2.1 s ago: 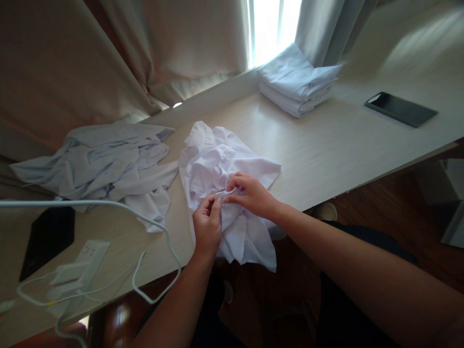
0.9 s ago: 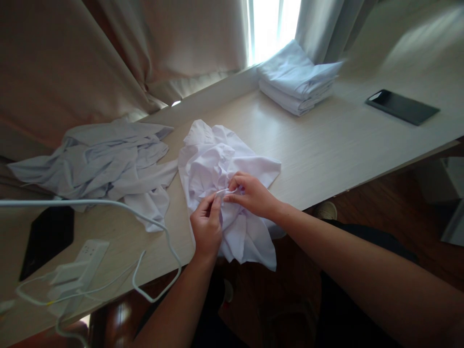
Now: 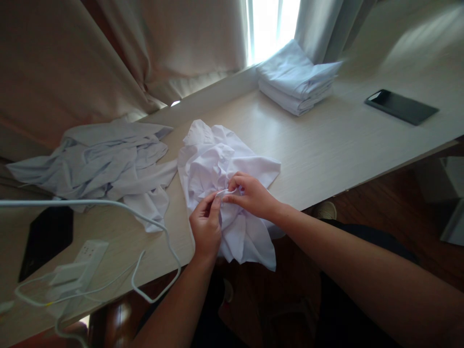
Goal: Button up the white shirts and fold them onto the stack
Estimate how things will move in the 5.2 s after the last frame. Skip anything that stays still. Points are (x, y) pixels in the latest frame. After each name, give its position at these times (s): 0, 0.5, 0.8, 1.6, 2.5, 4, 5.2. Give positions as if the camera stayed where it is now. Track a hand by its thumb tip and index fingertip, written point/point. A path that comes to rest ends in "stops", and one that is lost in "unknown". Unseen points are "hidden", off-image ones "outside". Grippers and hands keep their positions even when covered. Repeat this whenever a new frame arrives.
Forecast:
white shirt: (225, 184) (225, 183) (225, 183) (222, 183) (218, 185) (209, 189) (209, 189)
left hand: (221, 198)/(221, 192) (222, 198)/(224, 193) (223, 198)/(224, 193) (228, 204)/(219, 200) (225, 210)/(219, 202) (222, 214)/(219, 208) (221, 214)/(217, 208)
right hand: (223, 198)/(233, 195) (225, 198)/(231, 192) (226, 197)/(227, 192) (223, 200)/(226, 192) (222, 202)/(225, 195) stops

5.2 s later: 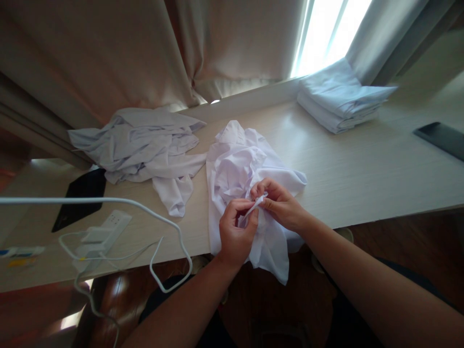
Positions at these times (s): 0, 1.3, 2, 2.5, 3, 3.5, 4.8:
left hand: (257, 213)/(255, 207) (250, 203)/(251, 203) (253, 207)/(252, 211) (251, 202)/(249, 206) stops
right hand: (259, 202)/(262, 196) (258, 206)/(261, 201) (254, 208)/(255, 200) (252, 205)/(257, 205) stops

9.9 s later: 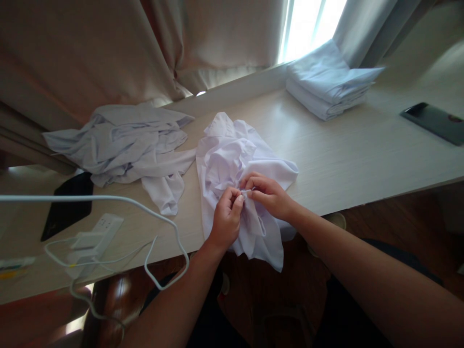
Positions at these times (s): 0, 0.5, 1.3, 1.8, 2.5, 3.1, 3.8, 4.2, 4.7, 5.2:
left hand: (243, 196)/(243, 202) (243, 196)/(243, 202) (243, 197)/(243, 203) (243, 196)/(242, 202) (244, 196)/(242, 203) (245, 193)/(242, 199) (247, 194)/(246, 193) (244, 193)/(243, 197) (239, 191)/(236, 193) (203, 194)/(199, 188)
right hand: (248, 194)/(252, 199) (249, 194)/(252, 199) (249, 194)/(252, 199) (250, 194)/(252, 199) (250, 194)/(252, 199) (247, 192)/(249, 196) (249, 191)/(251, 186) unknown

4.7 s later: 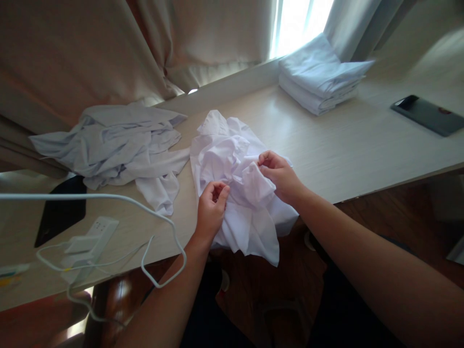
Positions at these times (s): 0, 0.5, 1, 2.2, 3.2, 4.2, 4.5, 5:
white shirt: (236, 178) (239, 179) (240, 185) (256, 186) (259, 283) (253, 291) (246, 278) (245, 274)
left hand: (231, 189)/(229, 191) (198, 193)/(193, 187) (211, 209)/(210, 216) (225, 236)/(227, 230) outside/(249, 347) outside outside/(260, 342) outside/(255, 321)
right hand: (256, 170)/(263, 164) (312, 132)/(324, 122) (278, 164)/(272, 151) (267, 164)/(266, 159) outside/(274, 329) outside outside/(263, 343) outside

